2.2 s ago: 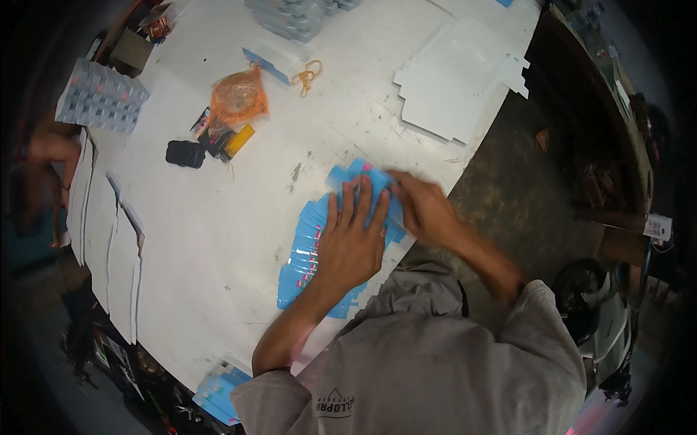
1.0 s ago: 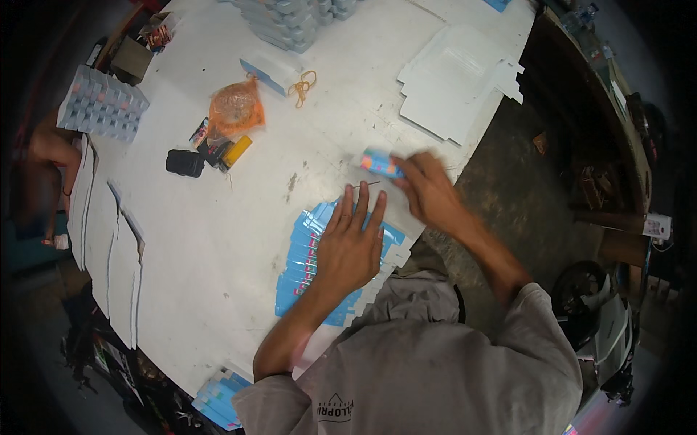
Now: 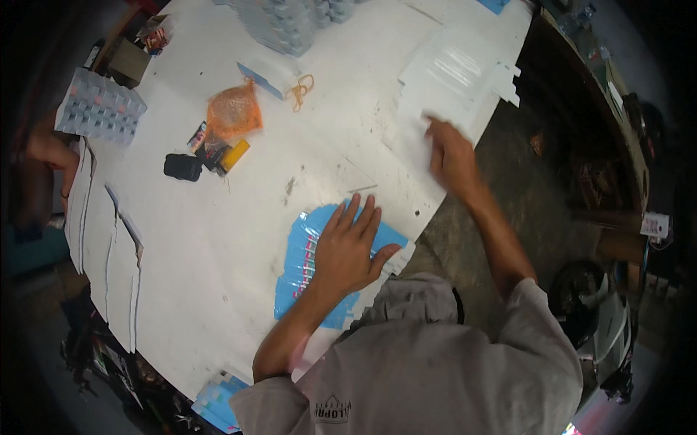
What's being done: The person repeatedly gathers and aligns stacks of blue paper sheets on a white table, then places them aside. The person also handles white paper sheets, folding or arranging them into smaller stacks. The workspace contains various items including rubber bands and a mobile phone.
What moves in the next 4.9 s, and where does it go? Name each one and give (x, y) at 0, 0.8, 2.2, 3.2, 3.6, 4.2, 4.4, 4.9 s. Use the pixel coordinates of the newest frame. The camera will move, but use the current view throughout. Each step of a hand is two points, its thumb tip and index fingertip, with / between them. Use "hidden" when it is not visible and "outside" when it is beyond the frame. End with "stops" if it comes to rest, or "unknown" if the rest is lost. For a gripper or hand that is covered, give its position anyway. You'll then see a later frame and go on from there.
blue and white paper sheet: hidden hidden hidden hidden hidden (430, 110) (417, 119) (414, 119)
right hand: (426, 144)/(421, 124) (400, 191)/(392, 168) (385, 194)/(383, 163) (396, 201)/(384, 180) (418, 156)/(411, 132) (424, 137)/(423, 111) (414, 153)/(416, 132) (383, 219)/(365, 202)

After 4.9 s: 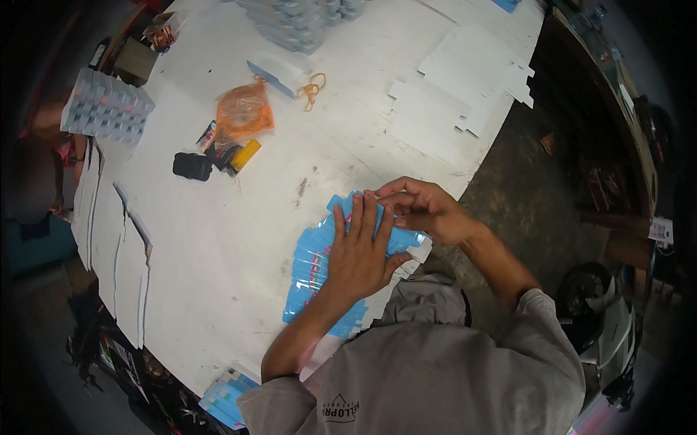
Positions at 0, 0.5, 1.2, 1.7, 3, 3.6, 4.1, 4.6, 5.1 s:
blue and white paper sheet: (427, 120) (410, 161) hidden hidden hidden hidden hidden hidden hidden
blue and white paper sheet: hidden hidden hidden hidden hidden (459, 91) (391, 218) hidden hidden
left hand: (404, 251)/(381, 201) (398, 240)/(396, 211) (399, 240)/(396, 206) (407, 249)/(398, 208) (400, 249)/(394, 211) (405, 253)/(395, 207) (394, 252)/(394, 203) (394, 249)/(393, 204) (401, 246)/(391, 213)
right hand: (395, 222)/(377, 204) (421, 173)/(418, 145) (437, 147)/(430, 128) (451, 128)/(445, 103) (443, 140)/(443, 115) (450, 114)/(457, 90) (406, 210)/(401, 202) (416, 212)/(412, 206) (452, 127)/(446, 104)

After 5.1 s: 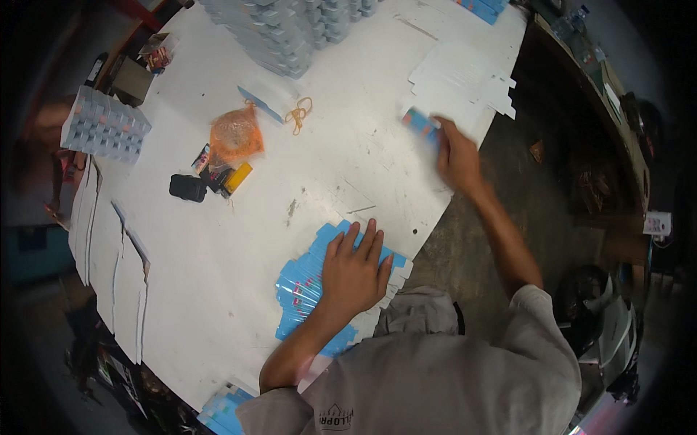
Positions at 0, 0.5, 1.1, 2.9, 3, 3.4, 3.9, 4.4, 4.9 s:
blue and white paper sheet: (425, 128) (377, 223) hidden hidden hidden hidden hidden hidden hidden
blue and white paper sheet: hidden hidden hidden hidden hidden (408, 140) (378, 231) hidden hidden
blue and white paper sheet: hidden hidden hidden hidden hidden hidden hidden (410, 137) (368, 215)
right hand: (435, 144)/(429, 123) (382, 242)/(376, 220) (386, 234)/(380, 223) (397, 195)/(390, 174) (396, 199)/(387, 178) (413, 154)/(405, 129) (398, 207)/(393, 196) (407, 167)/(403, 141) (389, 224)/(380, 209)

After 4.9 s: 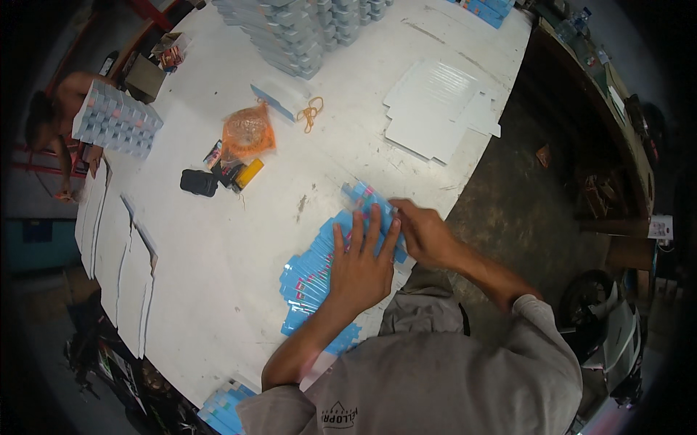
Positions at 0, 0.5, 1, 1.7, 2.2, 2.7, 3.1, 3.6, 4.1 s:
blue and white paper sheet: hidden hidden (413, 169) (378, 220) hidden hidden hidden hidden hidden
blue and white paper sheet: hidden hidden hidden hidden (420, 131) (382, 230) (376, 231) hidden hidden
blue and white paper sheet: hidden hidden hidden hidden hidden hidden hidden (421, 184) (384, 231)
left hand: (390, 254)/(385, 215) (392, 259)/(378, 218) (389, 258)/(382, 216) (387, 260)/(387, 217) (394, 264)/(381, 226) (393, 262)/(386, 218) (394, 263)/(383, 220) (401, 261)/(382, 232) (387, 256)/(390, 217)
right hand: (398, 221)/(388, 207) (414, 165)/(412, 155) (393, 236)/(385, 224) (399, 218)/(392, 212) (425, 154)/(421, 131) (398, 215)/(399, 212) (394, 231)/(390, 224) (421, 221)/(424, 189) (399, 236)/(394, 224)

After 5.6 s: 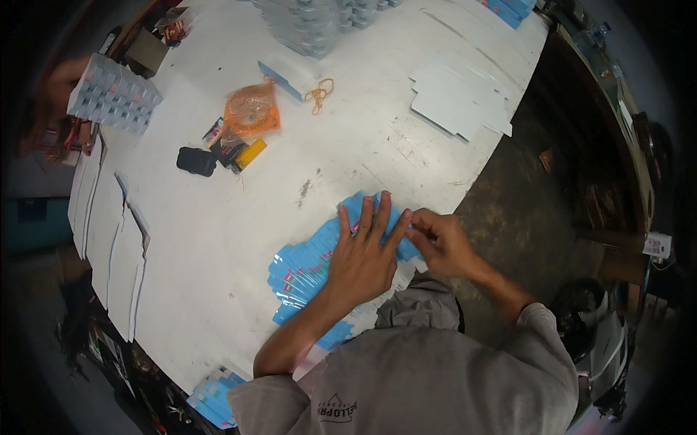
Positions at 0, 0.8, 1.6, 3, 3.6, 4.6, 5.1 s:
left hand: (391, 254)/(398, 206) (389, 252)/(389, 207) (390, 258)/(392, 210) (394, 251)/(392, 207) (398, 249)/(392, 219) (392, 253)/(388, 208) (395, 248)/(392, 205)
right hand: (409, 231)/(406, 224) (408, 201)/(404, 184) (417, 229)/(409, 220) (416, 189)/(411, 169) (417, 177)/(420, 152) (404, 212)/(400, 204) (413, 181)/(405, 166)

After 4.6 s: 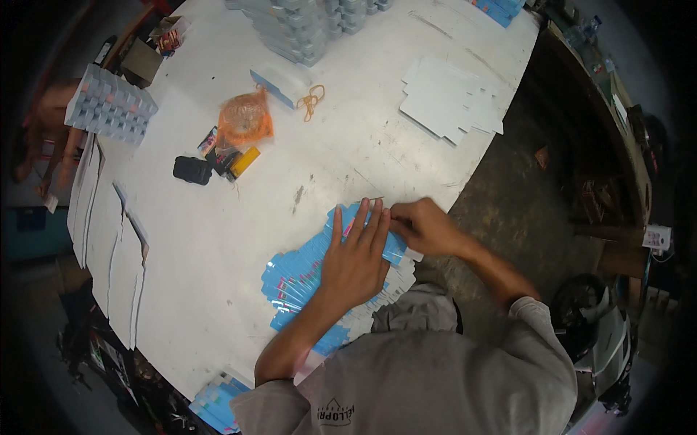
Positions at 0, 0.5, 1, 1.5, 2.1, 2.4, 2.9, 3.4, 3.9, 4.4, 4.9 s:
fanned stack of blue paper sheets: (321, 283) (320, 284) (322, 282) (322, 278) (348, 265) (327, 281) stops
blue and white paper sheet: hidden hidden (408, 149) (380, 216) hidden hidden hidden hidden hidden hidden hidden
blue and white paper sheet: hidden hidden hidden hidden hidden hidden (396, 178) (382, 229) hidden hidden hidden
blue and white paper sheet: hidden hidden hidden hidden hidden hidden hidden hidden (424, 194) (389, 209) hidden
blue and white paper sheet: hidden hidden hidden hidden hidden hidden hidden hidden (455, 135) (455, 135) (443, 174)
left hand: (386, 257)/(381, 213) (389, 251)/(384, 209) (389, 252)/(387, 216) (387, 252)/(389, 210) (418, 245)/(421, 215) (393, 256)/(400, 210) (392, 255)/(395, 226) (383, 265)/(388, 222) (398, 254)/(383, 228) (390, 250)/(390, 205) (400, 256)/(390, 228)
right hand: (396, 216)/(392, 208) (404, 184)/(396, 169) (423, 157)/(419, 138) (401, 213)/(394, 212) (433, 162)/(431, 150) (404, 228)/(394, 220) (409, 182)/(401, 164) (415, 248)/(410, 227) (437, 215)/(439, 196) (410, 210)/(404, 192) (478, 204)/(461, 178)

